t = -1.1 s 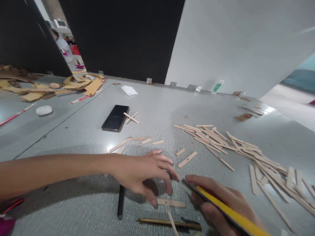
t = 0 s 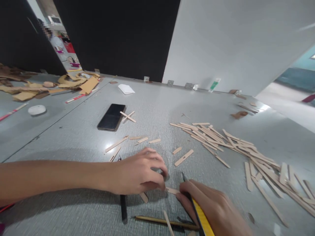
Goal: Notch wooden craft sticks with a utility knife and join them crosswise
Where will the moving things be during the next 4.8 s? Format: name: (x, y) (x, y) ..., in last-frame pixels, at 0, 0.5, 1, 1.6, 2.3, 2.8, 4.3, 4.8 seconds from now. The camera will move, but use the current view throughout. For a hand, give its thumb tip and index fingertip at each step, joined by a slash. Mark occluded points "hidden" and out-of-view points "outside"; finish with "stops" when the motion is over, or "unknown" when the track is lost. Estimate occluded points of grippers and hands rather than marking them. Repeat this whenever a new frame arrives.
yellow and black utility knife: (199, 212) (235, 203) (230, 206) (209, 215) (198, 205) (197, 202) (198, 201) (189, 211)
marked wooden craft stick: (168, 189) (175, 196) (171, 196) (170, 191) (170, 184) (170, 183) (173, 190) (172, 187)
notched wooden craft stick: (143, 195) (143, 195) (143, 195) (143, 195) (140, 188) (158, 189) (162, 186) (161, 184)
left hand: (162, 184)/(163, 193) (166, 225)/(180, 204) outside/(178, 207) (151, 165)/(171, 165) (138, 174)/(138, 185) (157, 175)/(163, 181) (156, 175)/(168, 182) (154, 164)/(167, 171)
right hand: (180, 194)/(184, 210) (193, 177)/(187, 176) (189, 182)/(182, 181) (188, 195)/(179, 191) (178, 198)/(175, 188) (179, 196)/(175, 187) (179, 190)/(177, 182) (175, 202)/(174, 190)

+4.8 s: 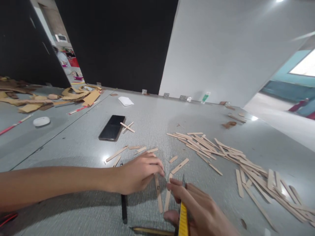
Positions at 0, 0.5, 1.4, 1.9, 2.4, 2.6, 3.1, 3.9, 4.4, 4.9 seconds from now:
yellow and black utility knife: (183, 215) (222, 205) (194, 183) (184, 195) (188, 196) (185, 197) (199, 183) (204, 204) (207, 218) (208, 219)
marked wooden craft stick: (168, 193) (186, 183) (169, 188) (171, 195) (171, 195) (170, 196) (170, 182) (171, 201) (172, 203) (172, 204)
notched wooden craft stick: (158, 192) (158, 193) (159, 192) (159, 194) (159, 194) (160, 194) (159, 194) (154, 179) stops
left hand: (152, 172)/(164, 179) (152, 174)/(164, 179) (159, 179)/(163, 185) (159, 181)/(163, 186) (160, 182)/(162, 186) (160, 183)/(163, 186) (160, 180)/(161, 184) outside/(179, 209) outside/(181, 211) outside/(181, 212)
right hand: (171, 207)/(170, 197) (201, 189)/(197, 194) (171, 167)/(182, 167) (171, 178)/(173, 178) (172, 177)/(175, 178) (171, 178)/(173, 181) (175, 168)/(184, 167) unknown

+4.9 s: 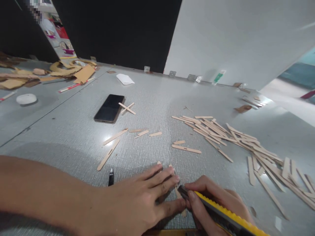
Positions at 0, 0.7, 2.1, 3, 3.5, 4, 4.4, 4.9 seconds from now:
yellow and black utility knife: (223, 213) (226, 216) (224, 217) (217, 217) (217, 216) (217, 215) (215, 217) (219, 219)
left hand: outside/(189, 200) outside/(187, 195) (168, 231)/(182, 194) outside/(180, 192) (169, 226)/(179, 192) outside/(179, 192) outside/(178, 192) outside/(181, 192)

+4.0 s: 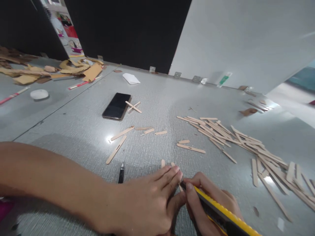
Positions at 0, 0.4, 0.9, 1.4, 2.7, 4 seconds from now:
yellow and black utility knife: (221, 211) (219, 213) (224, 215) (224, 213) (226, 218) (234, 217)
right hand: (184, 181)/(190, 200) (184, 184)/(192, 200) (189, 185)/(192, 202) (186, 184)/(187, 196) (186, 187)/(195, 208) (185, 181)/(192, 203)

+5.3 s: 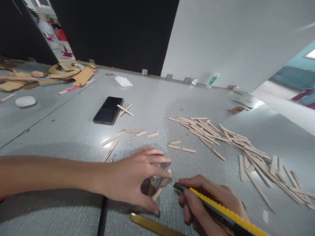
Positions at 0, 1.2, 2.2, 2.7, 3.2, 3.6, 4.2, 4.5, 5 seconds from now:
yellow and black utility knife: (219, 211) (200, 210) (213, 210) (210, 210) (212, 213) (213, 214) (222, 210) (215, 207) (214, 206)
marked wooden craft stick: (162, 186) (163, 189) (168, 191) (168, 189) (169, 193) (170, 193) (169, 184) stops
left hand: (163, 225)/(175, 179) (160, 221)/(178, 184) (178, 223)/(173, 173) (176, 209)/(171, 175) (172, 205)/(169, 177) (176, 211)/(170, 176) (182, 210)/(170, 168) (180, 207)/(171, 168) (180, 204)/(171, 168)
right hand: (184, 187)/(178, 192) (171, 188)/(169, 200) (173, 182)/(177, 204) (176, 183)/(179, 204) (174, 183)/(177, 204) (176, 185)/(180, 209) (179, 177)/(187, 203) (176, 178)/(175, 187) (173, 178)/(179, 195)

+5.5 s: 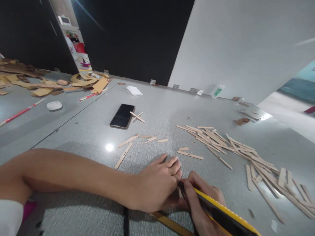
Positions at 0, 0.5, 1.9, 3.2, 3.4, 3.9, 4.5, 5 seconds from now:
yellow and black utility knife: (220, 210) (223, 211) (202, 214) (236, 205) (224, 207) (225, 208) (220, 208) (215, 210)
marked wooden craft stick: (179, 188) hidden (178, 186) (182, 199) (184, 201) (184, 200) (182, 197) (181, 196)
left hand: (189, 200)/(181, 173) (186, 200)/(182, 176) (187, 204)/(184, 178) (173, 184)/(176, 190) (176, 187)/(172, 187) (178, 224)/(186, 202) outside/(189, 196) (182, 232)/(184, 197)
right hand: (185, 180)/(187, 197) (187, 184)/(189, 198) (190, 200)/(187, 212) (194, 183)/(192, 196) (192, 183)/(189, 195) (193, 181)/(187, 192) (187, 183)/(186, 198) (184, 186)/(186, 200)

